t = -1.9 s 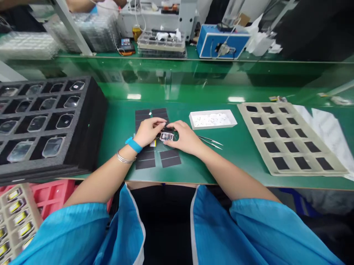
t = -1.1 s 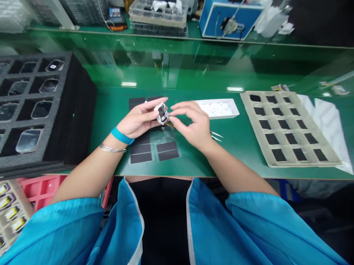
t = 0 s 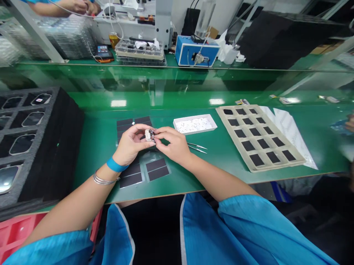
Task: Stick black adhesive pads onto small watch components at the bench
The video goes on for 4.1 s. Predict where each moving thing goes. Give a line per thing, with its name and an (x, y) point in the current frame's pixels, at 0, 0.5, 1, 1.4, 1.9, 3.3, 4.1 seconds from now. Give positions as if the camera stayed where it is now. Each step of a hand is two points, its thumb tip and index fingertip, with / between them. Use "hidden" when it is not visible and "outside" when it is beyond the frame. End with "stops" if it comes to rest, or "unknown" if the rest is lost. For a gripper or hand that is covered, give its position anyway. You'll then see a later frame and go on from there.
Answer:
left hand: (156, 146)/(150, 130) (151, 138)/(150, 123) (153, 144)/(152, 127) (149, 139)/(148, 124) (144, 139)/(146, 126) (153, 137)/(153, 133) (146, 132)/(146, 127)
right hand: (155, 139)/(152, 141) (185, 121)/(182, 122) (158, 136)/(157, 137) (153, 137)/(157, 132) (162, 139)/(161, 133) (155, 132)/(150, 124) (156, 140)/(155, 141)

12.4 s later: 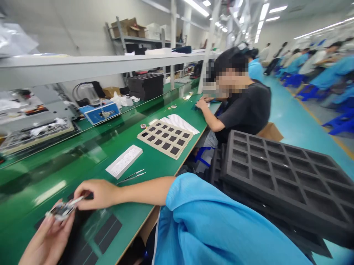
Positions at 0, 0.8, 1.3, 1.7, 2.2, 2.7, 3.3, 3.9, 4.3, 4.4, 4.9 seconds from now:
white watch case with yellow battery: (62, 211) (64, 215) (67, 212) (67, 211) (68, 211) (71, 212) (73, 210) (64, 214) (83, 211) (84, 211) (77, 213)
left hand: (62, 207)/(63, 200) (77, 219)/(53, 211) (79, 214)/(57, 211) (75, 214)/(57, 210) (81, 212)/(59, 210) (74, 215)/(66, 206) (78, 213)/(66, 207) (66, 215)/(60, 209) (83, 211)/(84, 202) (85, 210)/(85, 202) (78, 207)/(76, 204)
right hand: (74, 207)/(74, 200) (73, 214)/(72, 215) (78, 210)/(77, 213) (78, 206)/(77, 208) (79, 211)/(79, 214) (107, 173)/(105, 176) (84, 204)/(84, 209) (81, 200)/(84, 191) (79, 202)/(72, 203) (80, 203)/(71, 205) (98, 201)/(96, 203)

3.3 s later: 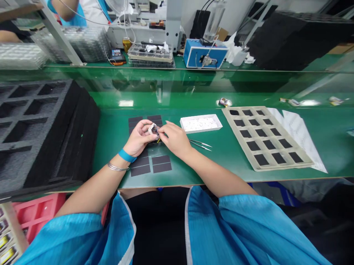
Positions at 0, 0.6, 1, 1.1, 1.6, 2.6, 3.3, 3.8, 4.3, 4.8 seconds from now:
white watch case with yellow battery: (154, 130) (149, 128) (158, 136) (158, 137) (152, 133) (153, 133) (154, 139) (153, 138) (157, 136) (154, 134)
left hand: (159, 136)/(151, 124) (153, 131)/(148, 122) (159, 137)/(159, 130) (159, 137)/(160, 130) (154, 130)/(154, 126) (154, 131)/(152, 128) (158, 134)/(159, 131) (157, 134)/(158, 131) (161, 140)/(163, 131) (152, 132)/(158, 128)
right hand: (159, 132)/(158, 135) (162, 128)/(164, 122) (160, 128)/(155, 124) (160, 129)/(154, 126) (163, 136)/(161, 136) (161, 135)/(162, 137) (155, 138)/(161, 133) (157, 137)/(157, 134) (159, 129)/(160, 130) (156, 136)/(155, 141)

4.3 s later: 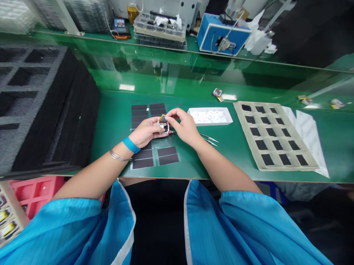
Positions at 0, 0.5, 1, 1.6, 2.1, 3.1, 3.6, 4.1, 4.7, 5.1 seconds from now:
white watch case with yellow battery: (163, 125) (159, 122) (159, 120) (139, 100) outside outside stops
pink watch case with yellow battery: (217, 93) (217, 93) (217, 93) (208, 92) (204, 92) (163, 113) (168, 115) (176, 115) (171, 116) (164, 114)
left hand: (167, 130)/(169, 120) (158, 120)/(165, 117) (166, 122)/(165, 115) (145, 107)/(144, 86) (5, 139)/outside (163, 121)/(163, 106) (167, 126)/(159, 111) (168, 124)/(159, 111) (168, 124)/(162, 110) (162, 117)/(162, 104)
right hand: (166, 117)/(167, 119) (162, 125)/(161, 130) (159, 127)/(160, 112) (187, 92)/(191, 82) (199, 87)/(207, 86) (165, 121)/(163, 119) (165, 120)/(163, 122) (164, 121)/(161, 121) (167, 120)/(164, 122) (207, 105)/(203, 106)

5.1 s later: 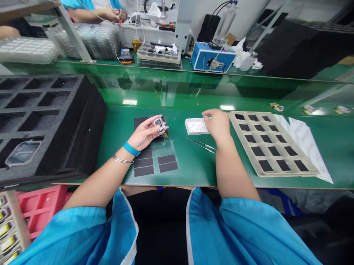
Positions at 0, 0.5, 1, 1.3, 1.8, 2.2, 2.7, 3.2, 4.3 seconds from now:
pink watch case with yellow battery: (160, 125) (158, 125) (160, 128) (164, 133) (163, 136) (155, 132) (155, 131) (158, 134) (162, 136)
left hand: (161, 127)/(161, 117) (159, 128)/(157, 118) (160, 130)/(161, 121) (164, 134)/(166, 125) (166, 133)/(165, 130) (156, 128)/(156, 126) (156, 128)/(155, 126) (162, 130)/(162, 127) (164, 133)/(164, 130)
right hand: (201, 116)/(198, 117) (162, 135)/(163, 128) (172, 133)/(169, 128) (167, 128)/(166, 126) (164, 128)/(160, 125) (164, 136)/(162, 138) (162, 137)/(163, 138) (161, 134)/(166, 132) (165, 128)/(165, 128)

